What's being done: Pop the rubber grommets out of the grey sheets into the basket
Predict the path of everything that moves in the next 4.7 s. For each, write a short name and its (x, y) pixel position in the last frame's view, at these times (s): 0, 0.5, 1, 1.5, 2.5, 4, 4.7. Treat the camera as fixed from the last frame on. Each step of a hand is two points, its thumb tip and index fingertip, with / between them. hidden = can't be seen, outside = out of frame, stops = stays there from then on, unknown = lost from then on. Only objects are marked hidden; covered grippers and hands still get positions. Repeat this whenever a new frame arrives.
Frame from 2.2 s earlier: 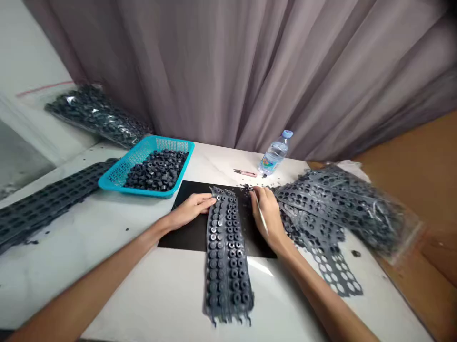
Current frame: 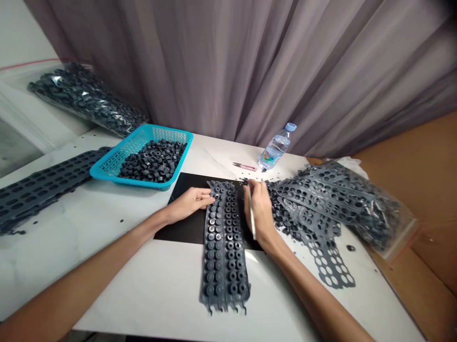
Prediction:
thin pale poking stick: (252, 216) (246, 227) (244, 226) (244, 223) (238, 218) stops
left hand: (218, 201)/(223, 200) (218, 200)/(226, 195) (218, 200)/(225, 194) (220, 202)/(226, 197) (213, 201)/(210, 194) (213, 197)/(214, 195) (214, 197)/(215, 194)
right hand: (247, 189)/(246, 181) (227, 208)/(226, 203) (226, 208)/(224, 198) (235, 196)/(233, 186) (218, 205)/(221, 201) (222, 202)/(222, 199) (217, 204)/(217, 197)

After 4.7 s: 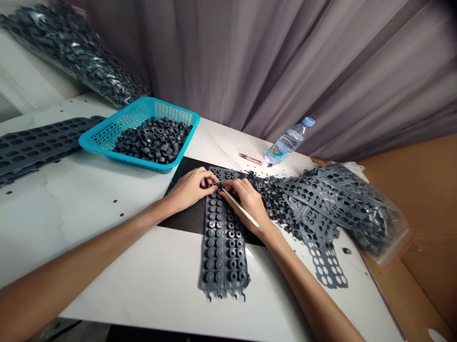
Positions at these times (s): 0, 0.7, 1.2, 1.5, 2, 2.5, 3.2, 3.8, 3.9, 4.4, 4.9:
thin pale poking stick: (241, 208) (251, 206) (246, 207) (244, 206) (248, 206) (262, 208) (241, 212) (256, 200) (264, 198) (252, 211) (248, 216)
right hand: (222, 194)/(221, 187) (231, 189)/(231, 182) (226, 195)/(225, 191) (225, 194)/(223, 187) (239, 180)/(240, 172) (244, 187)/(246, 181) (220, 199)/(219, 195) (249, 180)/(248, 176) (255, 181)/(255, 177) (227, 198)/(228, 195) (224, 199)/(223, 189)

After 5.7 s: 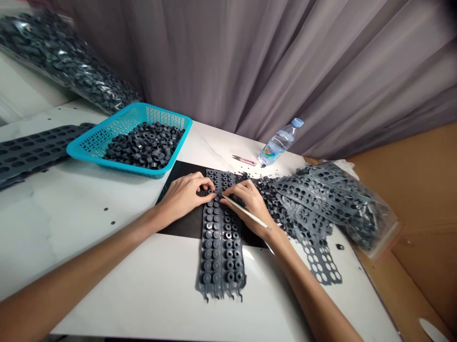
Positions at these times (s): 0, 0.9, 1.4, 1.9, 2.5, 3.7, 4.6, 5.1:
thin pale poking stick: (246, 211) (239, 222) (260, 205) (239, 220) (233, 227) (245, 222) (248, 219) (245, 225)
right hand: (222, 202)/(223, 198) (220, 194)/(220, 186) (243, 187)/(244, 179) (215, 208)/(215, 205) (213, 203)/(212, 196) (221, 208)/(219, 199) (224, 211)/(225, 205) (220, 206)/(218, 198)

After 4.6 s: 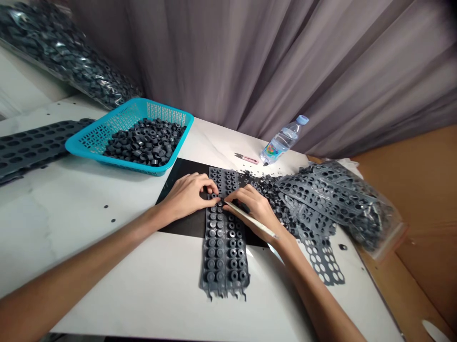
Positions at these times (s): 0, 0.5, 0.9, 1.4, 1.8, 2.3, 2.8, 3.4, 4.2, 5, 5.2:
thin pale poking stick: (251, 219) (247, 224) (265, 206) (252, 219) (247, 224) (243, 227) (252, 212) (247, 222) (242, 227) (248, 220) (247, 224)
left hand: (217, 198)/(215, 195) (218, 197)/(215, 195) (219, 199)/(215, 195) (215, 188)/(215, 191) (210, 202)/(209, 198) (212, 201)/(210, 198) (213, 202)/(209, 198) (210, 194)/(210, 193) (217, 198)/(213, 195) stops
right hand: (225, 209)/(227, 204) (222, 205)/(219, 197) (256, 184)/(255, 182) (226, 202)/(227, 200) (219, 211)/(220, 208) (215, 210)/(215, 198) (245, 185)/(245, 181) (223, 208)/(223, 204) (218, 204)/(218, 195) (223, 210)/(224, 206) (221, 209)/(220, 198)

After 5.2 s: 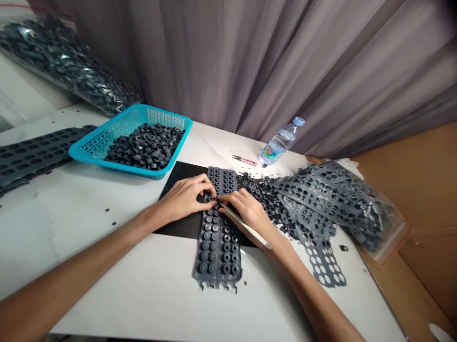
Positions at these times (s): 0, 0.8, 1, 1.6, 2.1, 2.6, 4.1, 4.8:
grey rubber grommet sheet: (221, 223) (220, 215) stops
thin pale poking stick: (246, 225) (258, 213) (245, 222) (245, 225) (245, 222) (244, 229) (239, 230) (264, 210)
right hand: (220, 211)/(219, 200) (240, 195)/(239, 187) (222, 207)/(222, 204) (220, 211)/(221, 207) (221, 209)/(223, 206) (223, 201)/(222, 195) (216, 206)/(215, 200) (247, 190)/(247, 184)

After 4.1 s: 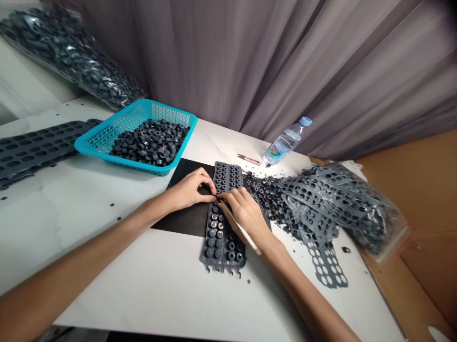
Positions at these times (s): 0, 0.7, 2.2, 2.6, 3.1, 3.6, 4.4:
grey rubber grommet sheet: (226, 214) (227, 212) (229, 212) (225, 208) (225, 209) (225, 208) (225, 201)
thin pale poking stick: (243, 229) (268, 209) (264, 210) (252, 222) (251, 227) (244, 231) (253, 222)
right hand: (220, 204)/(219, 198) (252, 189)/(252, 183) (259, 189)/(260, 187) (228, 206)/(230, 204) (223, 212)/(226, 206) (227, 199)/(227, 192) (229, 204)/(230, 202)

